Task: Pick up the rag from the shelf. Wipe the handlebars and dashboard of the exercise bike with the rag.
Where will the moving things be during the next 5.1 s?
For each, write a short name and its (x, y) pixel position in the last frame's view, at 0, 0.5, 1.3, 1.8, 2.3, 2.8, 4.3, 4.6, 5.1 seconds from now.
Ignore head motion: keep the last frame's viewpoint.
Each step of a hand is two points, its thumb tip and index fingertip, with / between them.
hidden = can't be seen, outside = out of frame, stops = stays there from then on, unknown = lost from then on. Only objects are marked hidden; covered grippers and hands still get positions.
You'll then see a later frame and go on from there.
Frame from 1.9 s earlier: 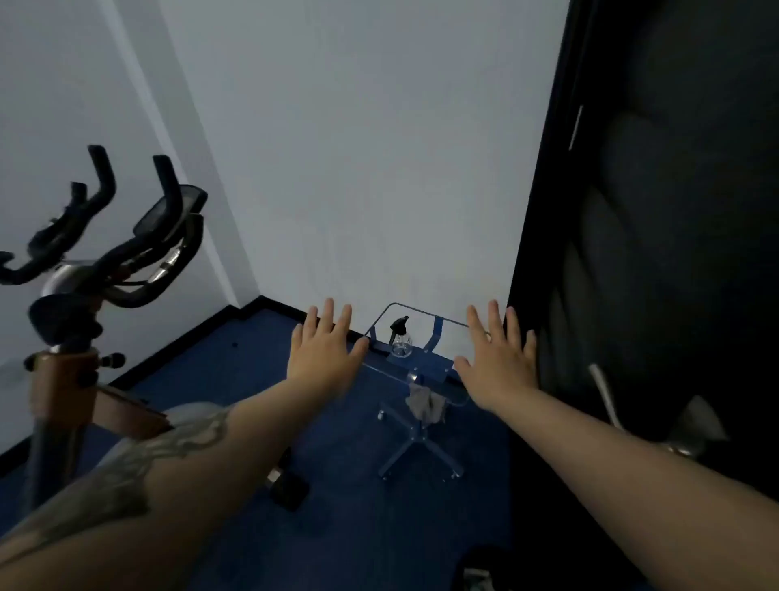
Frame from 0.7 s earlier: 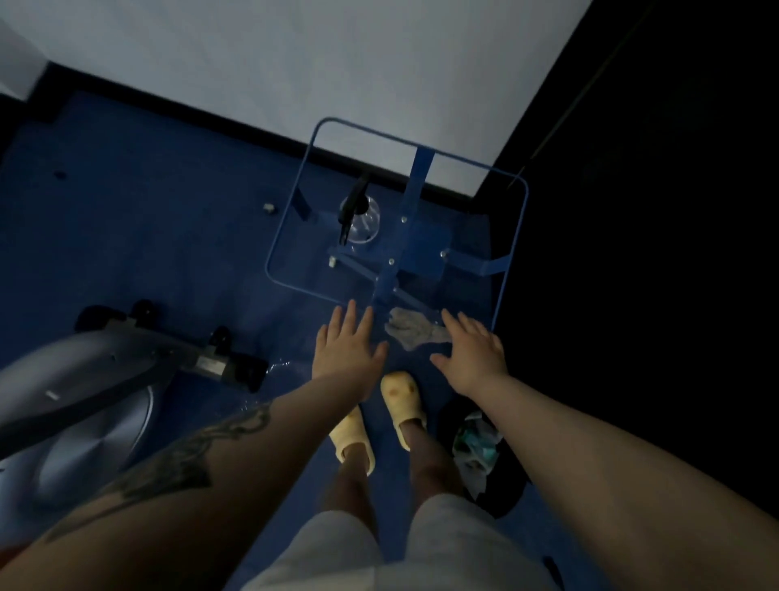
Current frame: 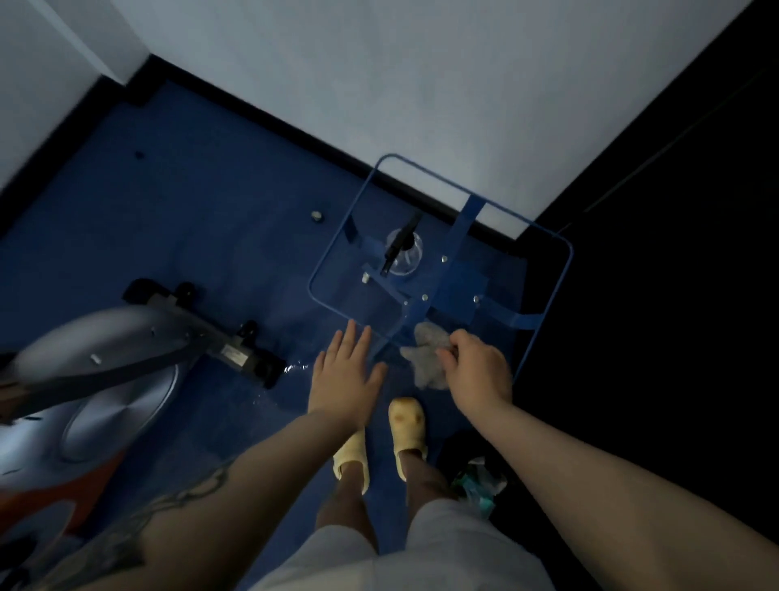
gray rag: (427, 357) (283, 344) outside outside outside outside outside outside outside
left hand: (382, 358)/(365, 319) (141, 409)/(108, 361) outside unknown
right hand: (443, 343)/(451, 350) (245, 327)/(251, 323) unknown

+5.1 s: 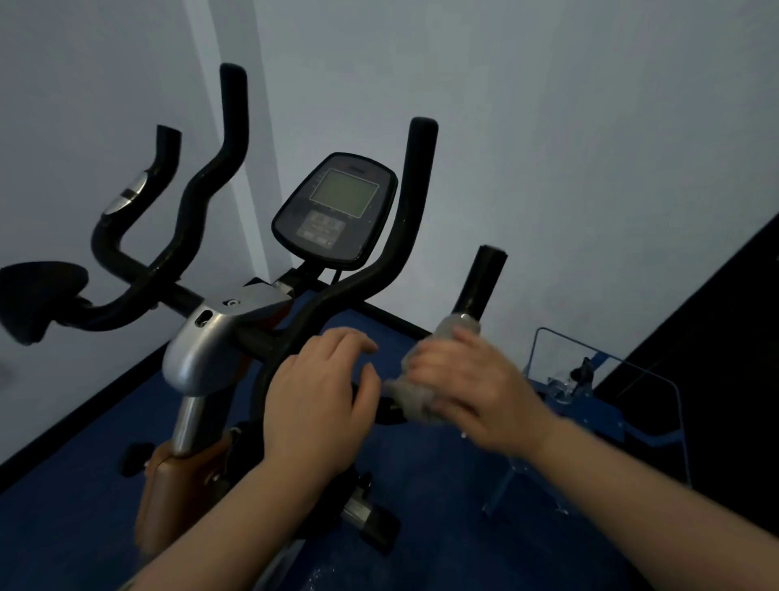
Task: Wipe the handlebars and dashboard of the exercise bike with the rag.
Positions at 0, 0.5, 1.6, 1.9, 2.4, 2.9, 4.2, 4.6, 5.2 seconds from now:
gray rag: (424, 380) (451, 309) (406, 360) (327, 369) (325, 358) (242, 389) (386, 241) (390, 308) (343, 308)
left hand: (371, 365)/(375, 353) (367, 367)/(370, 359) (313, 367)/(318, 343) (231, 391)/(234, 368) (233, 398)/(247, 377) (214, 386)/(233, 372) (326, 295)/(329, 277) (323, 298)/(328, 281) (290, 299)/(301, 278)
right hand: (428, 387)/(412, 369) (452, 299)/(449, 297) (410, 400)/(390, 387) (334, 366)/(345, 379) (321, 343)/(312, 347) (252, 406)/(238, 398) (377, 253)/(366, 248) (392, 248)/(382, 232) (336, 289)/(336, 262)

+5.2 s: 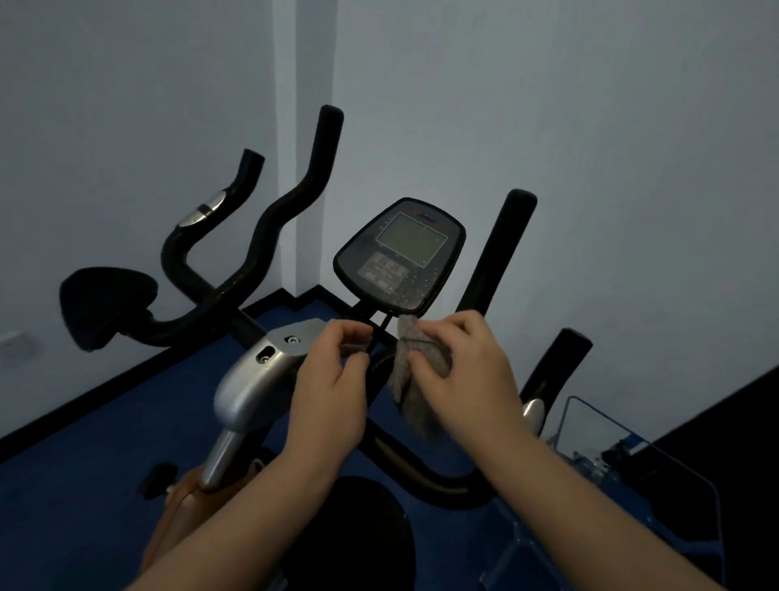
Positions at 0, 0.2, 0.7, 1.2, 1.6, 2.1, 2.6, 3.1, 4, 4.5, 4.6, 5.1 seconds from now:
gray rag: (414, 372) (410, 387) (433, 367) (525, 223) (518, 245) (475, 336) (452, 321) (392, 360) (407, 402) (391, 443) (331, 373) (287, 392)
left hand: (360, 352)/(377, 333) (358, 358)/(377, 337) (366, 355)/(383, 340) (444, 327)/(439, 307) (439, 337)/(439, 319) (442, 334)/(441, 319) (364, 382)/(376, 362) (326, 434)/(338, 408) (283, 442)/(322, 437) (292, 438)/(317, 436) (300, 448)/(318, 437) (281, 468)/(313, 463)
right hand: (410, 350)/(413, 321) (409, 344)/(398, 320) (437, 322)/(430, 308) (529, 197)/(517, 171) (536, 207)/(528, 197) (488, 293)/(485, 304) (442, 314)/(438, 303) (381, 367)/(373, 340) (381, 365)/(367, 341) (334, 405)/(313, 400) (318, 360)/(301, 356) (290, 391)/(279, 388)

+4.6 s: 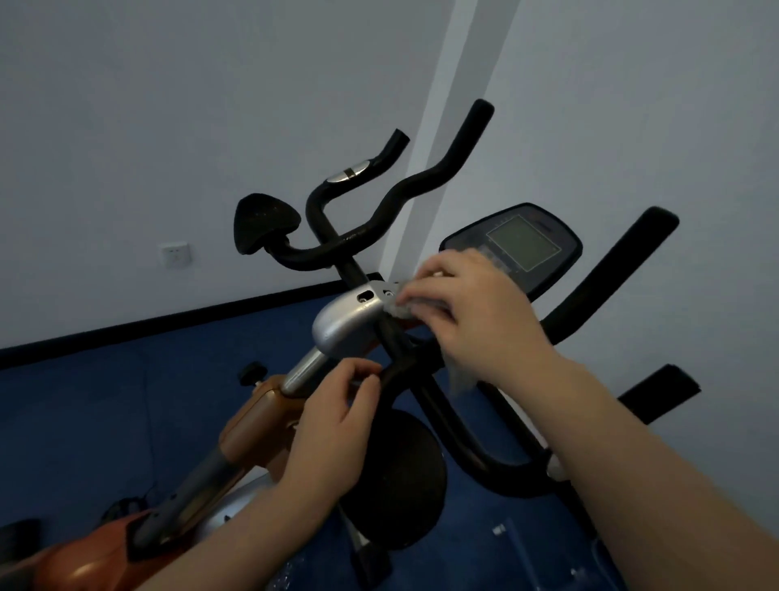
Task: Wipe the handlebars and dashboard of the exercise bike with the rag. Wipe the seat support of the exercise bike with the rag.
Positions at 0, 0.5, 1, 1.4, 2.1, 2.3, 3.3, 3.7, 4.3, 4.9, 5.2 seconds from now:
gray rag: (420, 319) (375, 330) (376, 325) (378, 355) (202, 542) outside hidden hidden hidden outside outside
left hand: (375, 373)/(391, 371) (357, 380)/(381, 389) (395, 400)/(386, 378) (392, 417)/(381, 400) outside outside unknown
right hand: (413, 303)/(399, 297) (378, 329)/(370, 324) (379, 325)/(374, 323) (393, 354)/(379, 358) (190, 575)/(168, 532) outside unknown

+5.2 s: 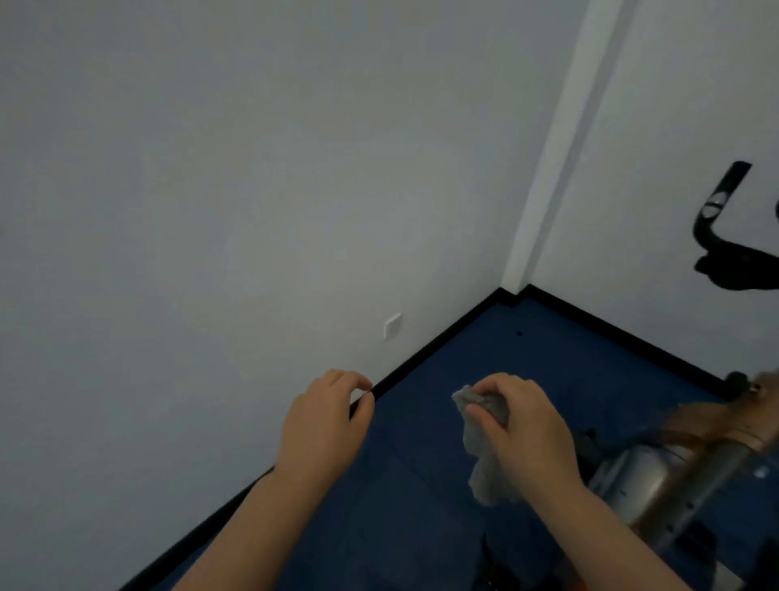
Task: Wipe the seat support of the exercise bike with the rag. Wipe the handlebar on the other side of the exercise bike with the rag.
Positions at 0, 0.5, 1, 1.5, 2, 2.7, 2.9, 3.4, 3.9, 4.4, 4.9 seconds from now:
gray rag: (483, 441) (485, 324) (604, 304) (738, 236) (723, 241) (767, 242) (741, 267) (730, 230) (746, 264) outside outside
left hand: (368, 389)/(371, 381) (420, 271)/(426, 272) (551, 257)/(558, 259) (676, 228)/(688, 227) (719, 227)/(734, 228) (738, 232)/(764, 240) (736, 235)/(760, 243) (719, 219)/(741, 233) (751, 247)/(774, 246) (755, 242)/outside (775, 241)/outside
right hand: (467, 405)/(471, 395) (491, 296)/(495, 290) (619, 285)/(624, 280) (770, 214)/outside (719, 244)/(731, 238) (760, 254)/(771, 240) (749, 268)/(752, 258) (729, 235)/(736, 228) (750, 275)/(760, 257) outside outside

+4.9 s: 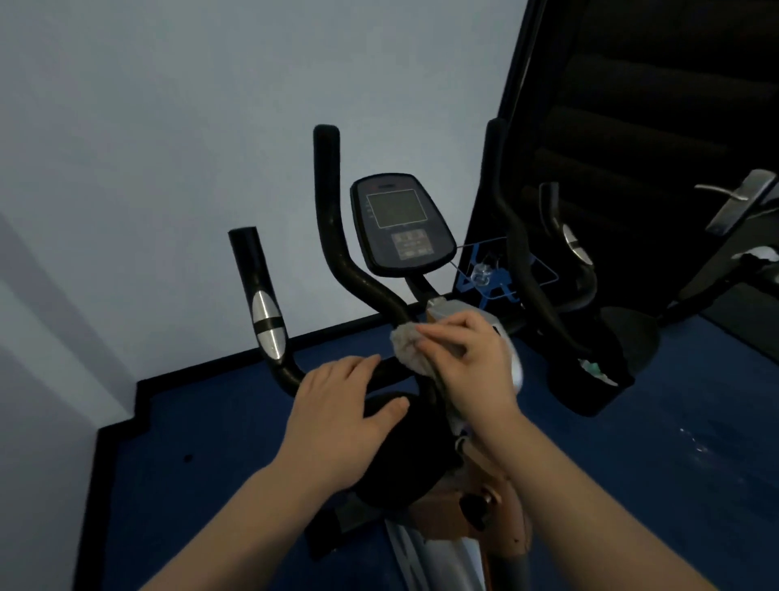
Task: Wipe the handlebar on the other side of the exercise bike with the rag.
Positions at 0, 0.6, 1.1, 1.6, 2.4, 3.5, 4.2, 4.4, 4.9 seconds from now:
gray rag: (415, 349) (416, 347) (367, 281) (334, 251) (334, 215) (350, 210) (302, 213) (297, 204) (398, 317)
left hand: (410, 397)/(385, 340) (408, 387)/(392, 332) (280, 236)/(271, 214) (271, 235)/(275, 223) (271, 233)/(275, 221) (274, 236)/(276, 224) (273, 242)/(272, 226) (273, 241)/(271, 228) (329, 317)/(323, 276)
right hand: (418, 345)/(415, 329) (420, 348)/(417, 329) (365, 278)/(361, 265) (331, 250)/(328, 237) (324, 209)/(322, 199) (347, 176)/(347, 165) (299, 226)/(299, 226) (298, 213)/(300, 212) (404, 335)/(393, 330)

